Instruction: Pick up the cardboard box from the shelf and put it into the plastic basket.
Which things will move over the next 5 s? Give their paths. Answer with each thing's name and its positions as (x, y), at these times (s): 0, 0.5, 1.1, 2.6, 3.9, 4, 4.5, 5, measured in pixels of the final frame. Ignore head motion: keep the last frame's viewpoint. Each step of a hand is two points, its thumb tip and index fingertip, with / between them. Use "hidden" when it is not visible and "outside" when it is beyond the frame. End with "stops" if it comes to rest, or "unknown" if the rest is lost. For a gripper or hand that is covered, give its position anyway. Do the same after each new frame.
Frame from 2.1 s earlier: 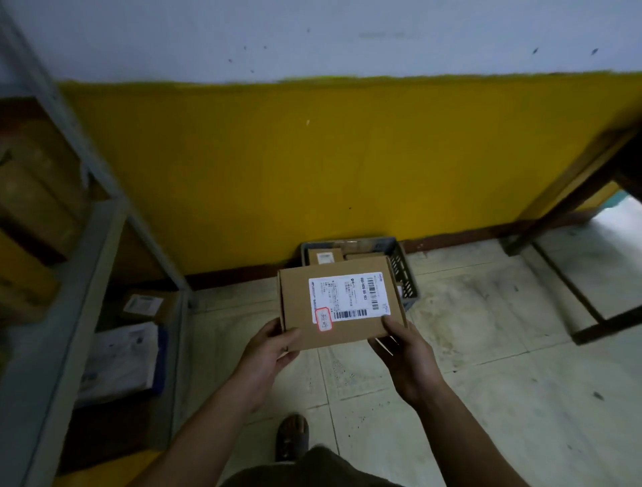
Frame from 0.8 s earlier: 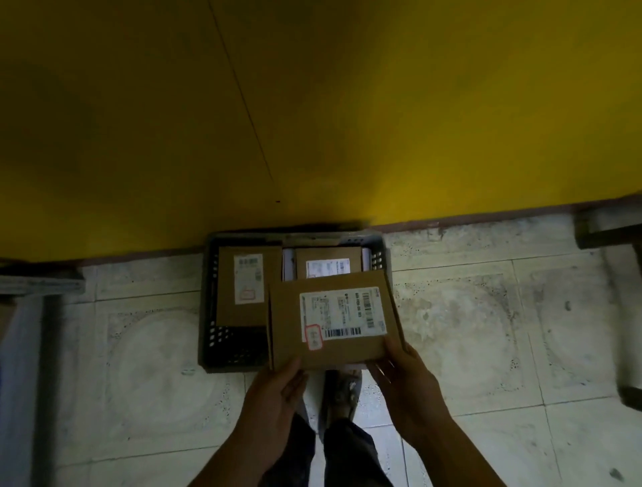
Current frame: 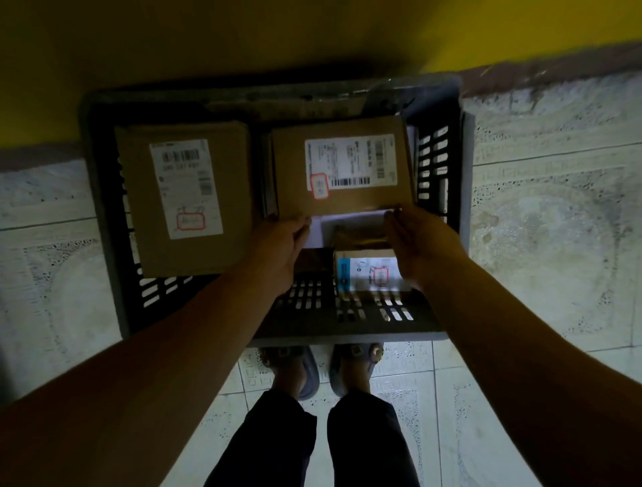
left hand: (302, 213)/(301, 211) (303, 228)/(315, 221) outside/(9, 341) unknown
right hand: (395, 210)/(396, 204) (391, 224)/(381, 216) (279, 350)/(298, 291) unknown

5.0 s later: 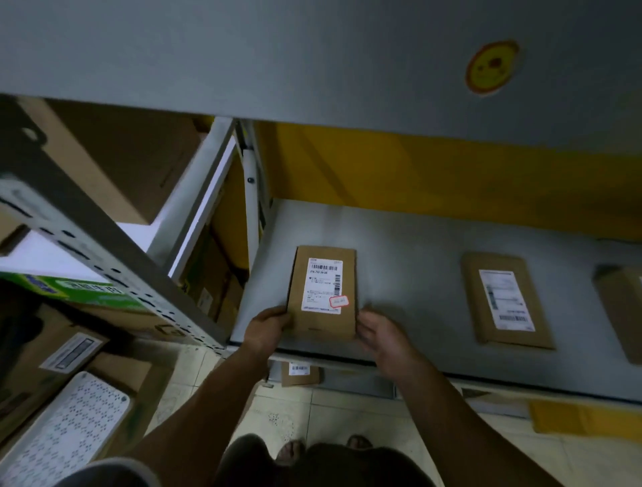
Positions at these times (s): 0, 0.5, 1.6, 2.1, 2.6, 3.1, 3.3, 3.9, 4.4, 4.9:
small cardboard box with shipping label: (323, 291) (327, 295) (336, 276) (321, 271) (342, 295) (406, 344) (478, 379) outside outside hidden
left hand: (290, 315)/(288, 308) (283, 342)/(286, 319) (280, 345)/(287, 304) (292, 331)/(297, 306) (279, 313)/(295, 299) (347, 325)/(365, 326) (430, 360)/(440, 353) outside outside unknown
right hand: (353, 313)/(344, 311) (359, 331)/(353, 321) (363, 342)/(369, 320) (357, 329)/(360, 320) (426, 313)/(423, 299) (492, 387)/(485, 365) (581, 463)/(575, 435) outside unknown

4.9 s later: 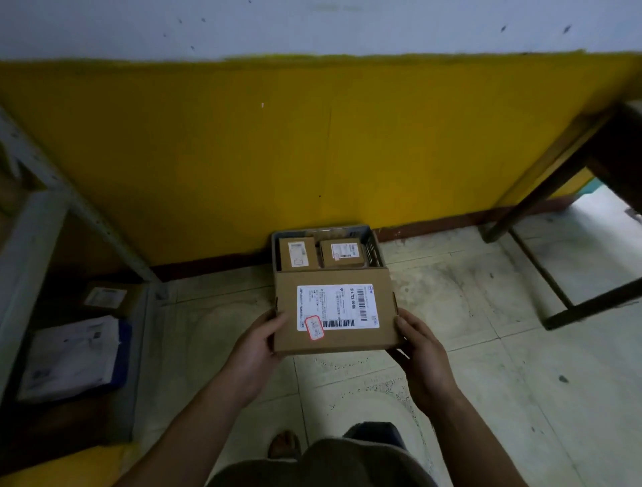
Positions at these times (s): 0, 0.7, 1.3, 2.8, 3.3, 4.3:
small cardboard box with shipping label: (336, 310) (370, 215) (355, 242) (344, 241) (344, 241) hidden
left hand: (289, 314)/(297, 305) (345, 220)/(343, 217) (335, 253)/(331, 249) (332, 253)/(332, 253) (313, 254)/(313, 254) outside/(281, 485)
right hand: (398, 321)/(390, 309) (406, 213)/(400, 213) (383, 246)/(380, 244) (363, 253)/(359, 252) (346, 249)/(341, 252) (302, 394)/(301, 401)

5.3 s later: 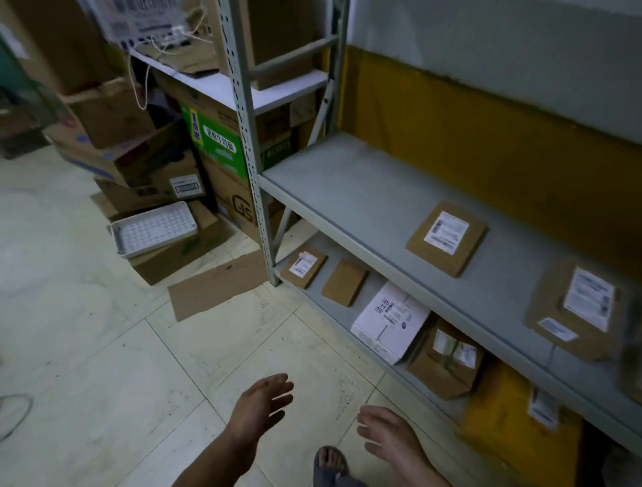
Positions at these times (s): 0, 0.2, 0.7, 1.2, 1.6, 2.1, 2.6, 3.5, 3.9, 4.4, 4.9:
small cardboard box with shipping label: (303, 266) (303, 266) (303, 266) (303, 266) (303, 266) (303, 266) (302, 266) (283, 287) (281, 287) (278, 284) (274, 304)
left hand: (281, 381)/(290, 376) (273, 336)/(280, 333) (220, 244)/(228, 244) (225, 238)/(231, 239) (228, 277)/(231, 281) (269, 269)/(272, 267) (280, 268)/(283, 269) (248, 288)/(256, 286) (242, 288)/(250, 286) (251, 288)/(257, 285) (253, 281)/(260, 282)
right hand: (362, 415)/(357, 413) (343, 360)/(339, 358) (271, 272)/(270, 271) (269, 266)/(267, 266) (259, 292)/(255, 292) (289, 283)/(298, 284) (294, 278)/(296, 277) (275, 298)/(276, 298) (266, 297)/(272, 300) (261, 294)/(268, 297) (296, 300)/(292, 304)

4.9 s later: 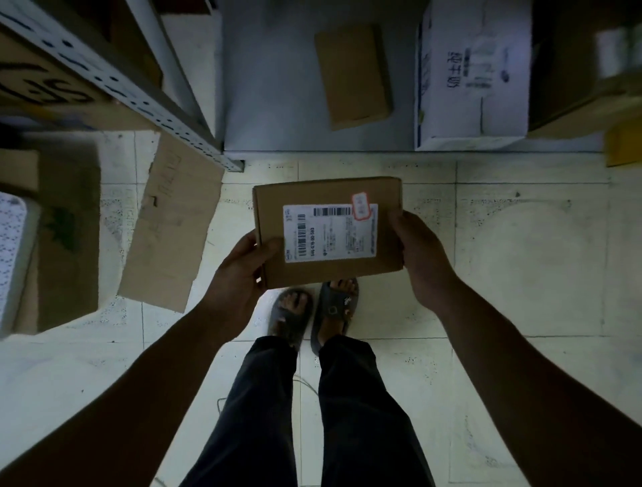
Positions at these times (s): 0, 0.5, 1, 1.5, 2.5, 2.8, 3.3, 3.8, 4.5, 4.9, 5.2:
small cardboard box with shipping label: (328, 231) (458, 328) outside outside outside outside outside outside outside stops
left hand: (276, 245)/(283, 227) (399, 297)/(416, 285) (628, 441)/(623, 402) outside outside outside outside outside outside outside outside
right hand: (391, 208)/(375, 215) (510, 361)/(500, 343) outside outside outside outside outside outside outside outside outside

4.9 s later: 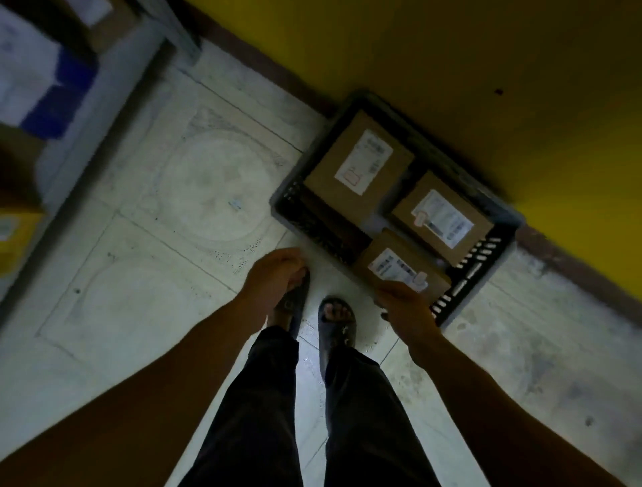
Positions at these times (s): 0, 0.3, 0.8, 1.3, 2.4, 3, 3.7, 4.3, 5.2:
left hand: (303, 264)/(306, 255) (199, 333)/(205, 318) outside outside outside outside outside outside outside
right hand: (376, 293)/(371, 285) (297, 314)/(292, 319) (118, 445)/(122, 440) outside outside outside outside outside outside

